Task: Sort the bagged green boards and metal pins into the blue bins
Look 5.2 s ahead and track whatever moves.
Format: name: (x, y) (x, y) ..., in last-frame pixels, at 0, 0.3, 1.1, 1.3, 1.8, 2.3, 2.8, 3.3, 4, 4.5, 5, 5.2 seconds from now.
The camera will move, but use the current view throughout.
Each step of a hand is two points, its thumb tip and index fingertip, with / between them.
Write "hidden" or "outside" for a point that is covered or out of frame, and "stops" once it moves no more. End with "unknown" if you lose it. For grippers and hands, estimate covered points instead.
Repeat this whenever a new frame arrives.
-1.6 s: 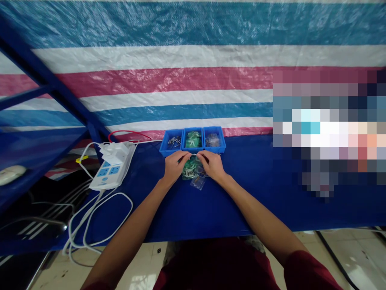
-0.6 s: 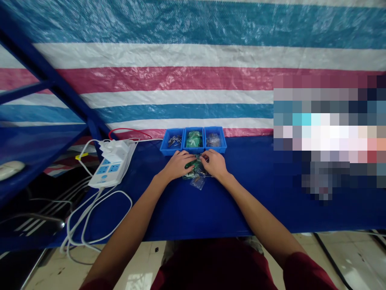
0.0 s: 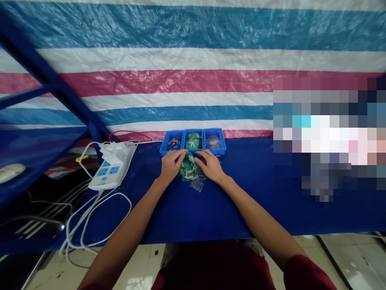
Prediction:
bagged green circuit board: (191, 158) (192, 156) (195, 155) (195, 155) (193, 157) (194, 154) (193, 152) (193, 153) (195, 142) (193, 141) hidden hidden
left hand: (185, 153)/(187, 152) (187, 154)/(188, 153) (194, 161)/(194, 148) (191, 160)/(195, 154) (191, 156)/(191, 156) (190, 155)/(191, 155) (192, 156)/(189, 153) (191, 153)/(189, 157) (196, 142)/(196, 145) (194, 183)/(192, 158) (195, 179)/(194, 161) (194, 174)/(194, 161)
right hand: (196, 158)/(194, 154) (194, 159)/(194, 159) (199, 155)/(199, 156) (198, 156)/(198, 147) (197, 158)/(196, 159) (200, 158)/(194, 151) (202, 156)/(196, 151) (199, 155)/(197, 154) (205, 153)/(200, 153) (203, 177)/(201, 158) (200, 178)/(199, 161) (199, 175)/(198, 161)

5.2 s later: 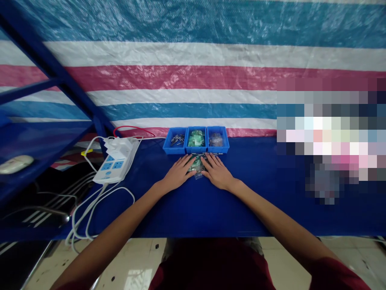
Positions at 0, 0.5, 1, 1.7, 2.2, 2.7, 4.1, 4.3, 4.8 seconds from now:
left hand: (196, 172)/(197, 158) (195, 169)/(195, 157) (193, 160)/(196, 158) (190, 148)/(193, 145) (196, 156)/(196, 157) (196, 156)/(195, 159) (192, 150)/(194, 151) (190, 150)/(193, 147) (196, 154)/(195, 151)
right hand: (201, 172)/(200, 158) (202, 168)/(203, 155) (207, 171)/(209, 168) (206, 154)/(205, 154) (200, 152)/(202, 157) (198, 151)/(200, 160) (204, 153)/(204, 159) (204, 153)/(204, 160) (203, 154)/(199, 154)

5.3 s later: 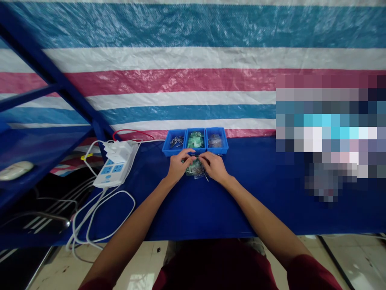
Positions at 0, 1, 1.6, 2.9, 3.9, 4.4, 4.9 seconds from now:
right hand: (200, 158)/(198, 160) (200, 156)/(202, 164) (204, 154)/(204, 163) (203, 156)/(199, 154) (204, 160)/(204, 161) (205, 152)/(204, 154) (202, 154)/(200, 157)

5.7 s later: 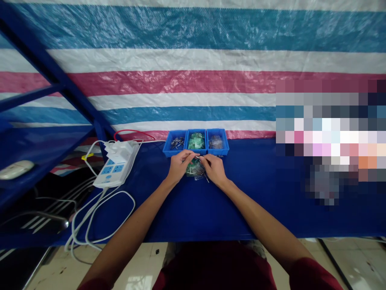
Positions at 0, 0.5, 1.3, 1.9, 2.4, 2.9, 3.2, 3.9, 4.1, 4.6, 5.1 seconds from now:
small bunch of metal pins: (198, 156) (194, 155) (195, 156) (196, 157) (179, 144) (177, 144) hidden hidden hidden hidden hidden
left hand: (195, 155)/(195, 157) (190, 152)/(190, 154) (197, 158)/(193, 152) (192, 156)/(193, 159) (179, 147)/(179, 144) (197, 171)/(196, 166) (194, 167)/(194, 165) (194, 162)/(195, 163) (192, 158)/(194, 159) (195, 157)/(194, 158) (196, 158)/(195, 158)
right hand: (201, 157)/(201, 165) (204, 155)/(204, 164) (200, 160)/(197, 161) (202, 158)/(199, 160) (203, 159)/(200, 161) (207, 158)/(206, 161) (202, 165)/(203, 164) (202, 157)/(201, 160) (198, 161)/(197, 161) (202, 159)/(199, 157) (203, 158)/(200, 158)

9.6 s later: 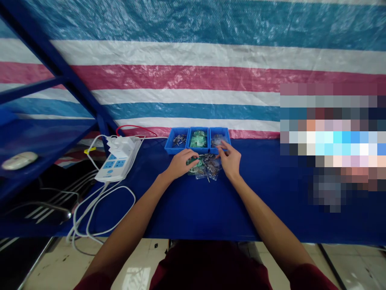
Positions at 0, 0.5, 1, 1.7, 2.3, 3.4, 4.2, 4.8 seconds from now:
left hand: (199, 161)/(199, 159) (203, 163)/(203, 161) (204, 162)/(202, 161) (211, 188)/(208, 172) (209, 179)/(207, 176) (194, 150)/(194, 150) (199, 155)/(197, 160) (201, 152)/(199, 158)
right hand: (219, 148)/(218, 143) (213, 155)/(210, 156) (212, 154)/(209, 156) (213, 154)/(210, 155) (214, 153)/(210, 155) (201, 150)/(201, 153) (204, 155)/(203, 159) (206, 155)/(204, 159)

